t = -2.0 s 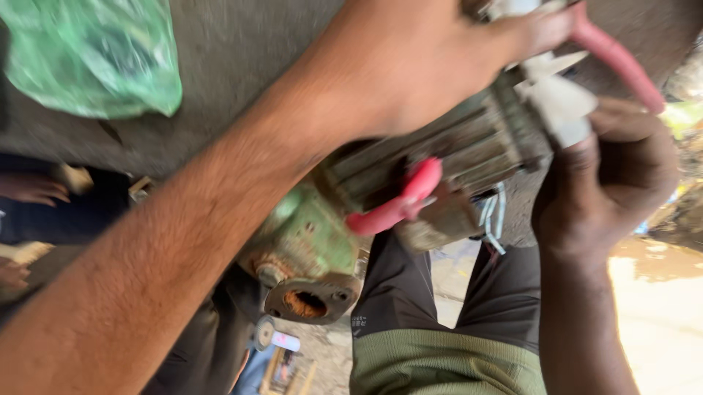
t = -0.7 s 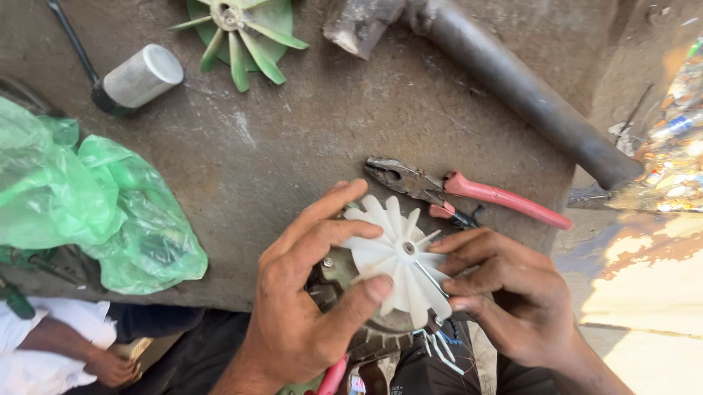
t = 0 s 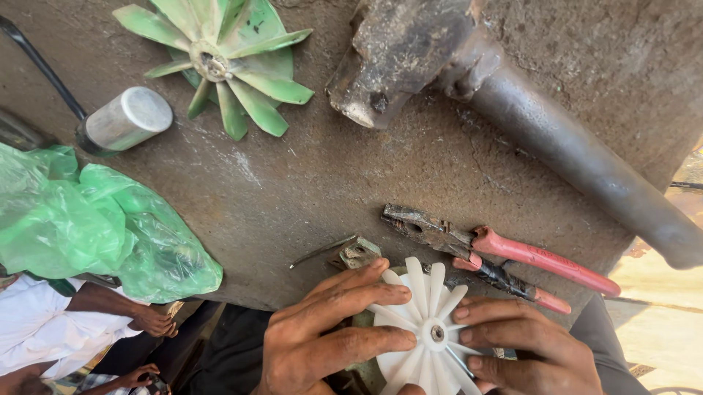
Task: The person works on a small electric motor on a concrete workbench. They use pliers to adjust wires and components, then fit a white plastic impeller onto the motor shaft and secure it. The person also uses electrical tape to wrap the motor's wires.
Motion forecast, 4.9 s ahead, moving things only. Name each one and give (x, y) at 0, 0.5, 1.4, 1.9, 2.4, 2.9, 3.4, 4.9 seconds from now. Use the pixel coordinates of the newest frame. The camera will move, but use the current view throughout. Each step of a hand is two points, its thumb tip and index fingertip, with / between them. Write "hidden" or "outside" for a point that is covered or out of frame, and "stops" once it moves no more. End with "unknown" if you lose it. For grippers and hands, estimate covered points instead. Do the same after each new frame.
small electric pump motor: (368, 362) (358, 360) (356, 352) (353, 350) (354, 349) (361, 335) (360, 360) (349, 339)
thin metal pin: (460, 363) (455, 363) (447, 362) (442, 359) (460, 362) (468, 367) (460, 361) (453, 367)
left hand: (410, 379)/(401, 337) (397, 377)/(415, 353) (391, 346)/(378, 287) (389, 355)/(376, 296) (386, 343)/(381, 273) (397, 343)/(414, 320) (400, 358)/(406, 302) (383, 342)/(371, 291)
right hand: (468, 383)/(483, 363) (469, 352)/(467, 343) (466, 372)/(473, 366) (455, 368)/(467, 369) (474, 367)/(488, 363) (481, 374)/(484, 357) (467, 368)/(482, 363) (470, 380)/(490, 383)

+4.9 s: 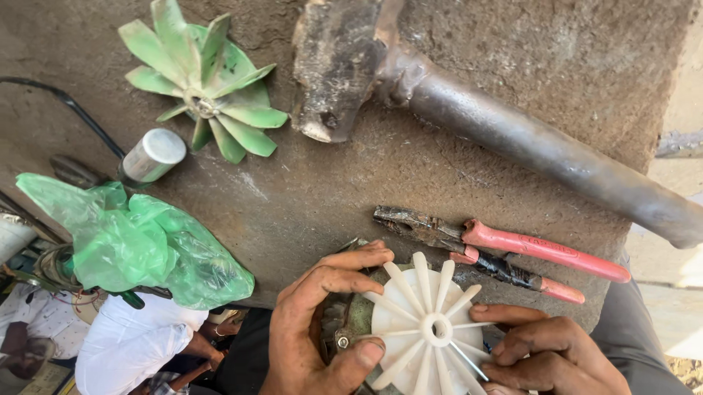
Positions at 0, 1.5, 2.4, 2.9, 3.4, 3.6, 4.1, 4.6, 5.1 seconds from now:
small electric pump motor: (357, 335) (361, 347) (351, 339) (366, 373) (351, 346) (357, 354) (359, 357) (364, 364) (359, 369)
white plastic impeller: (432, 328) (442, 344) (426, 340) (444, 362) (425, 343) (433, 347) (429, 342) (433, 349) (432, 354)
thin metal pin: (469, 361) (476, 376) (457, 380) (457, 380) (457, 380) (463, 389) hidden hidden hidden
left hand: (378, 335)/(372, 287) (402, 370)/(387, 311) (392, 332)/(374, 294) (371, 371)/(394, 324) (396, 349)/(377, 304) (384, 342)/(380, 309) (364, 315)/(384, 316) (371, 336)/(390, 322) (360, 352)/(385, 327)
right hand: (487, 374)/(508, 378) (503, 381)/(507, 365) (523, 385)/(507, 377) outside (511, 369)/(503, 369) (495, 393)/(488, 384) (499, 383)/(500, 369) (508, 387)/(501, 366) (511, 385)/(505, 370)

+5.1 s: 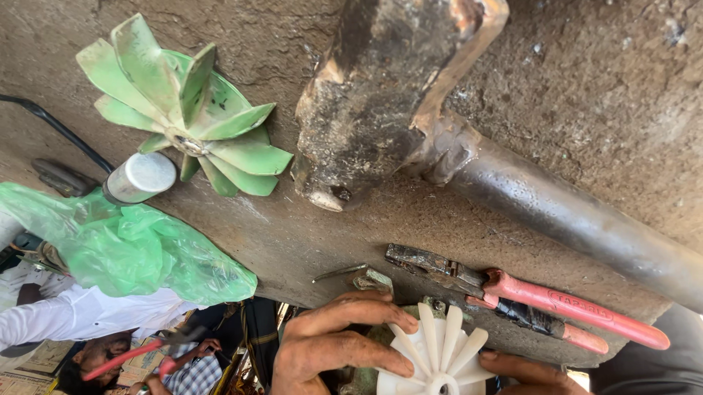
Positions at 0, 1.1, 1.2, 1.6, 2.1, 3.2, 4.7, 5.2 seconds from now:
small electric pump motor: (362, 379) (352, 372) (352, 374) (352, 374) (352, 371) outside stops
white plastic impeller: (437, 368) (424, 373) (424, 374) (423, 376) (425, 372) (424, 368) (424, 369) (412, 364)
thin metal pin: hidden outside outside outside (455, 394) (445, 375) hidden hidden
left hand: outside/(394, 366) outside/(393, 360) outside/(393, 359) outside/(388, 356) outside/(393, 359) (387, 384)/(391, 333) (390, 383)/(395, 337) (374, 377)/(382, 330)
right hand: (512, 388)/(507, 372) outside/(502, 393) outside outside outside/(490, 382) outside/(464, 388) (449, 394)/(459, 380) outside/(442, 390)

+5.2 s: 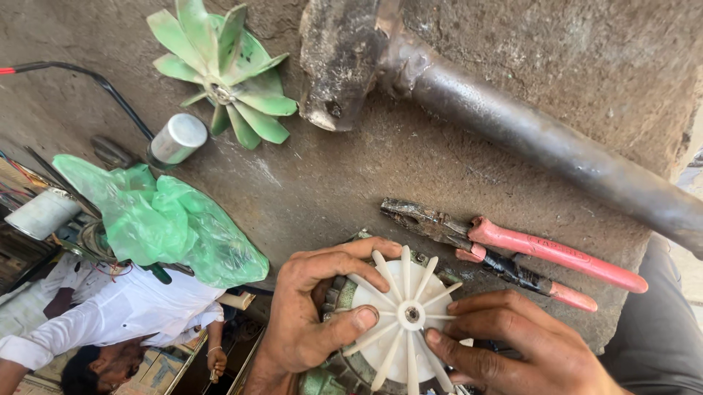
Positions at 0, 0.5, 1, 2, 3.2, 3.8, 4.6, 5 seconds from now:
small electric pump motor: (351, 360) (345, 352) (346, 328) (370, 354) (355, 350) (360, 355) (366, 344) (373, 317)
white plastic impeller: (408, 318) (407, 324) (411, 330) (440, 353) (414, 320) (409, 308) (417, 281) (429, 264)
thin metal pin: hidden (427, 341) (440, 362) hidden (444, 349) (436, 322) hidden hidden
left hand: (369, 319)/(381, 287) (372, 337)/(382, 296) (374, 350)/(365, 298) (375, 348)/(365, 309) (361, 311)/(374, 273) (367, 295)/(371, 266) (385, 239)/(399, 213) (403, 205)/(411, 187)
right hand: (450, 382)/(436, 343) (443, 366)/(440, 354) (486, 374)/(473, 356) (518, 382)/(510, 367) (461, 375)/(473, 366) (449, 341)/(467, 326) (465, 338)/(458, 316) (458, 342)/(478, 290)

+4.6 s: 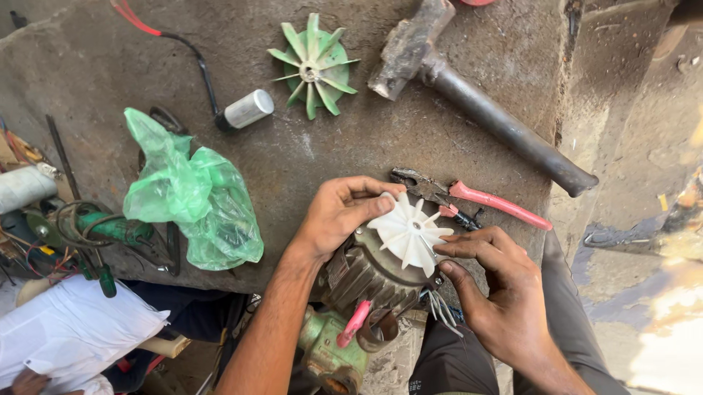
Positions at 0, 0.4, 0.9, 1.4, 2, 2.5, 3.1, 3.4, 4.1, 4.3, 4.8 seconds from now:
small electric pump motor: (362, 294) (365, 282) (373, 269) (367, 257) (358, 287) (370, 288) (366, 285) stops
white plastic impeller: (411, 233) (418, 223) (426, 209) (440, 215) (471, 225) (476, 226) (464, 237) (465, 235) (464, 242) (466, 239) (469, 236)
left hand: (389, 204)/(397, 192) (401, 187)/(404, 180) (320, 279)/(301, 248) (305, 303)/(265, 282) (316, 292)/(273, 264) (330, 297)/(286, 269) (332, 345)/(297, 328) (474, 363)/(474, 350) (483, 284)/(489, 252) (471, 287)/(478, 246) (482, 280)/(490, 247)
right hand: (444, 268)/(441, 247) (441, 263)/(456, 224) (454, 267)/(445, 200) (445, 274)/(473, 218) (465, 262)/(478, 255) (475, 247)/(482, 253) (483, 254)/(481, 245) (473, 249)/(491, 243) (464, 247)/(480, 254) (475, 243)/(491, 249) (480, 256)/(487, 240)

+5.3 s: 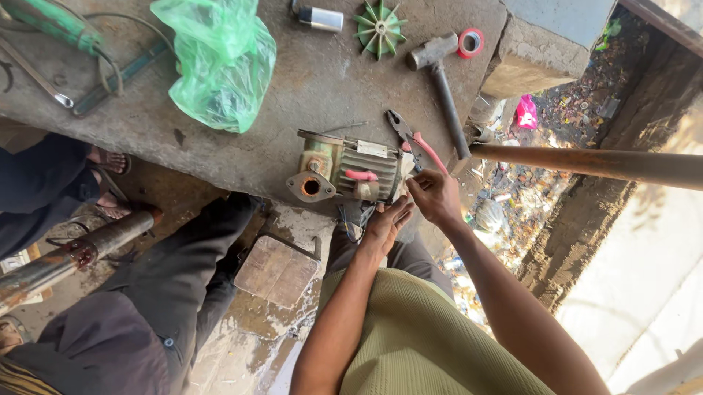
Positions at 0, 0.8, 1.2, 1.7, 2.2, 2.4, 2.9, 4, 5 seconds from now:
white plastic impeller: (404, 173) (397, 170) (396, 167) (396, 165) stops
red-handled pliers: (413, 140) (417, 146) (455, 191) (444, 196) (439, 185) (440, 184) (437, 185) (442, 175) (451, 176)
left hand: (404, 198)/(404, 189) (399, 188)/(395, 183) (395, 185)/(395, 183) (393, 183)/(390, 179) stops
right hand: (406, 178)/(410, 180) (422, 165)/(427, 152) (470, 217)/(474, 207) (451, 199)/(441, 184) (451, 195)/(443, 178) (454, 192)/(444, 174) (448, 190)/(440, 172) (457, 186)/(449, 171) (466, 201)/(462, 190)

